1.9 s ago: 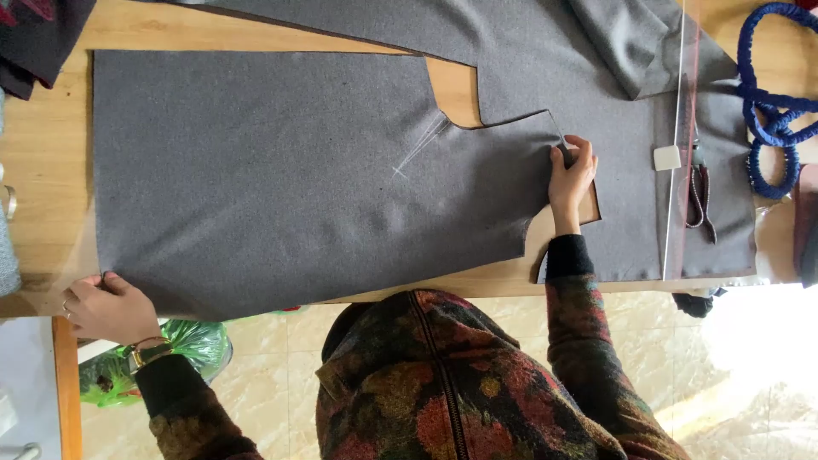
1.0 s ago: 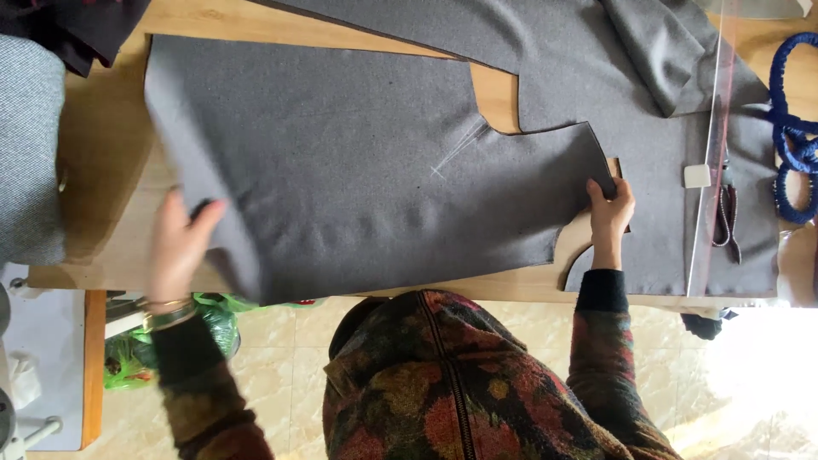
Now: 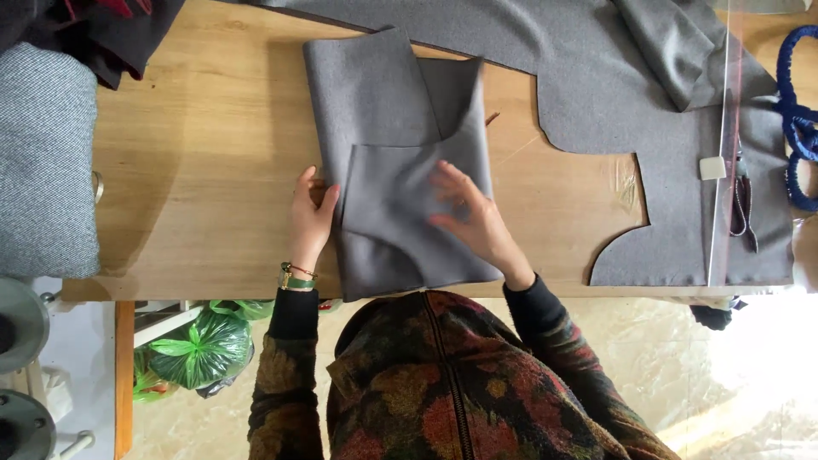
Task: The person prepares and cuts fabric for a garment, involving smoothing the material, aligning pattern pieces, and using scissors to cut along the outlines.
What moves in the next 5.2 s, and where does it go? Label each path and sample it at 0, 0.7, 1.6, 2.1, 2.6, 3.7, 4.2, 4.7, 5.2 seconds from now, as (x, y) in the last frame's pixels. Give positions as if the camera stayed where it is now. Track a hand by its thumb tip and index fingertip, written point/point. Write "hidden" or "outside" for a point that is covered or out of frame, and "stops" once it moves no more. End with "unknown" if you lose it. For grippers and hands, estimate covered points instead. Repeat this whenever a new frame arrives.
cut gray bodice panel: (403, 172) (358, 167) hidden hidden hidden hidden hidden hidden hidden
large gray fabric sheet: (607, 77) (607, 77) (607, 77) (607, 77) (607, 77) (575, 79) (549, 72) (558, 70) (558, 70)
tailor's scissors: (743, 194) (743, 194) (743, 194) (743, 194) (743, 194) (777, 178) (774, 171) stops
clear ruler with red markings: (726, 151) (726, 151) (726, 151) (726, 151) (726, 151) (726, 151) (677, 120) (794, 146) (777, 148)
white square tailor's chalk: (712, 167) (712, 167) (712, 167) (712, 167) (712, 167) (712, 167) (712, 167) (712, 167) (646, 171)
left hand: (335, 185)/(311, 170) (363, 182)/(349, 187) unknown
right hand: (425, 223)/(442, 160) (355, 268)/(343, 237) (486, 212)/(492, 194) (488, 209)/(496, 194) (722, 229)/(745, 220) (779, 200)/(813, 187) (635, 227)/(668, 194) (769, 202)/(798, 190) (636, 182)/(648, 172)

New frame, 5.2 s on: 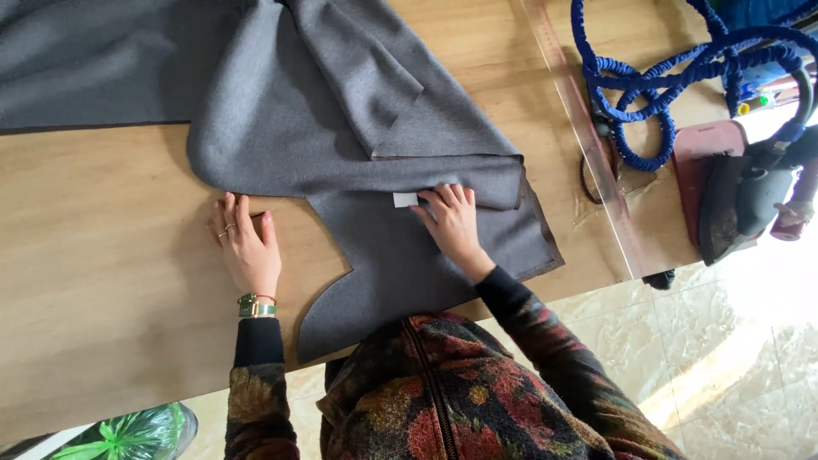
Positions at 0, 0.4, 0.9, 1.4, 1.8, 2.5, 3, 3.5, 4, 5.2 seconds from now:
large gray fabric sheet: (300, 115) (300, 115) (300, 115) (316, 126) (342, 127) (316, 129) (245, 187) (309, 222) (314, 228) (221, 69)
white square tailor's chalk: (405, 199) (402, 179) (606, 167) (641, 193) stops
left hand: (269, 214)/(244, 197) (267, 215)/(245, 195) (274, 212)/(251, 194) (369, 239)/(347, 224) (476, 315)/(460, 321) (378, 332)/(390, 328) (53, 365)/(47, 349) (56, 353)/(14, 317) (28, 353)/(21, 322) unknown
right hand: (412, 208)/(421, 194) (388, 198)/(410, 166) (613, 164)/(621, 163) (629, 181)/(641, 178) (472, 166)/(484, 145) (208, 189)/(168, 155) (304, 86)/(282, 42) (485, 209)/(486, 187) (463, 184)/(452, 160) (573, 49)/(557, 0)

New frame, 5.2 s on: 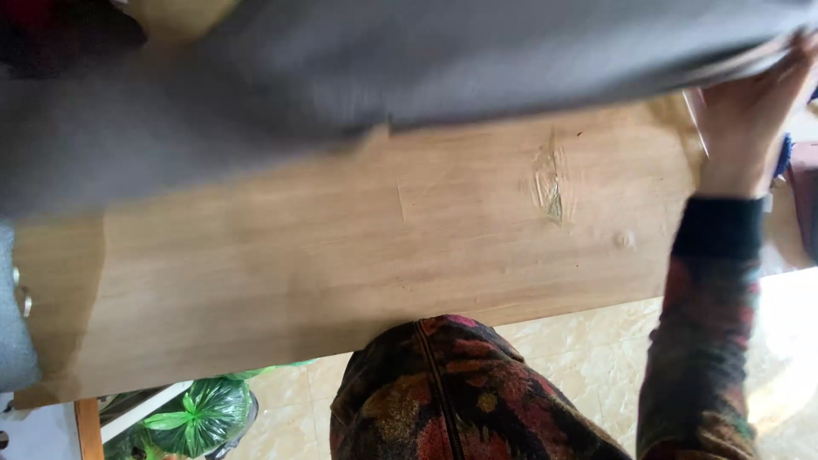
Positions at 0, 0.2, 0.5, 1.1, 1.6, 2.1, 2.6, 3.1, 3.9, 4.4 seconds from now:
large gray fabric sheet: (383, 64) (340, 121) (336, 133) (347, 168) (346, 166) (353, 164) (374, 141) (378, 132) (381, 139) (371, 175)
right hand: (789, 45)/(771, 5) (639, 142)/(637, 129) (620, 165)/(666, 169) (642, 188)/(673, 175) (607, 181)/(617, 169) (575, 191)/(592, 174) (610, 140)/(622, 124) (559, 57)/(560, 28) (667, 154)/(690, 138) (557, 184)/(570, 158)

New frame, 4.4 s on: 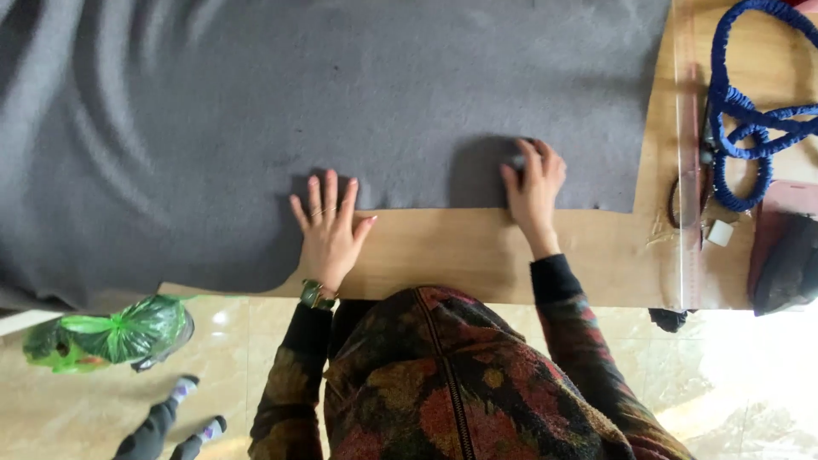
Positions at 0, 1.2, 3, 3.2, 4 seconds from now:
large gray fabric sheet: (300, 109) (274, 119) (297, 71) (289, 61) (276, 85)
left hand: (371, 217)/(353, 179) (168, 207)/(150, 205) outside unknown
right hand: (509, 167)/(527, 140) (599, 171)/(628, 159) (271, 132)/(274, 103) (270, 130)/(273, 100) (513, 135)/(535, 120)

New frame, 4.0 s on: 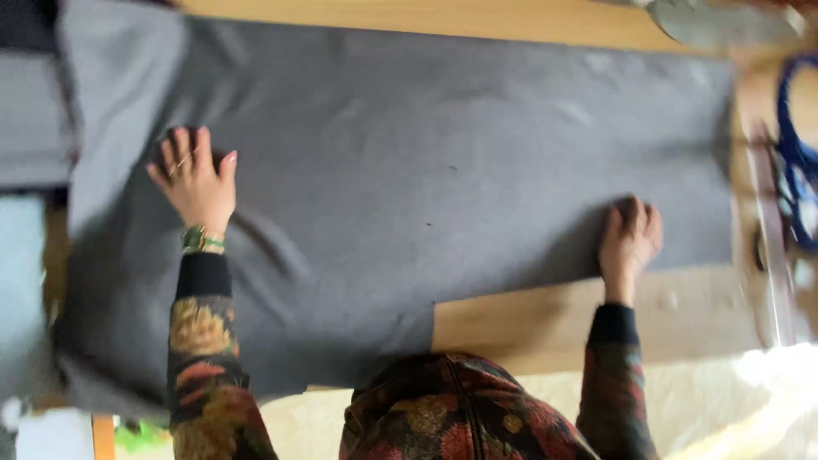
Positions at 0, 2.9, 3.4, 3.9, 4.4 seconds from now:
large gray fabric sheet: (396, 192) (373, 206) stops
black and red fabric pieces: hidden hidden hidden (0, 132) (12, 161)
left hand: (230, 154)/(202, 132) outside outside outside (79, 187)/(73, 170)

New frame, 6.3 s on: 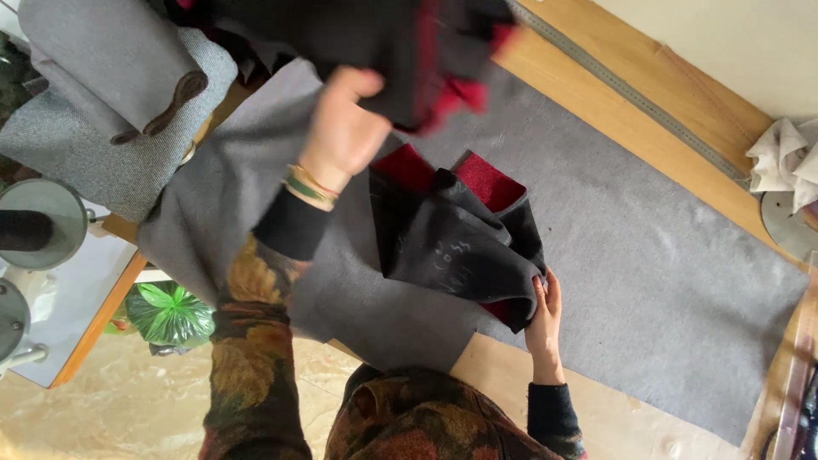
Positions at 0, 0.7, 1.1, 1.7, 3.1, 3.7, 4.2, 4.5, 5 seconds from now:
black and red fabric pieces: (458, 243) (456, 226) (456, 226) (456, 226) (456, 226) (477, 282) (491, 299) (492, 264) hidden
black and red sleeve piece: (396, 51) (522, 241) (532, 244) (491, 277) (693, 338) (658, 315) (656, 313) (661, 318) (662, 320)
left hand: (393, 113)/(381, 85) (440, 279)/(426, 243) (468, 311)/(476, 287) (319, 240)/(325, 239) (491, 331)/(456, 255) (442, 281)/(417, 234) (437, 263)/(441, 252) (413, 223)/(418, 204) (480, 120)/(497, 108)
right hand: (537, 280)/(541, 264) (561, 300)/(573, 288) (564, 275)/(559, 277) (654, 321)/(651, 323) outside (682, 362)/(682, 363) (687, 367)/(685, 363) stops

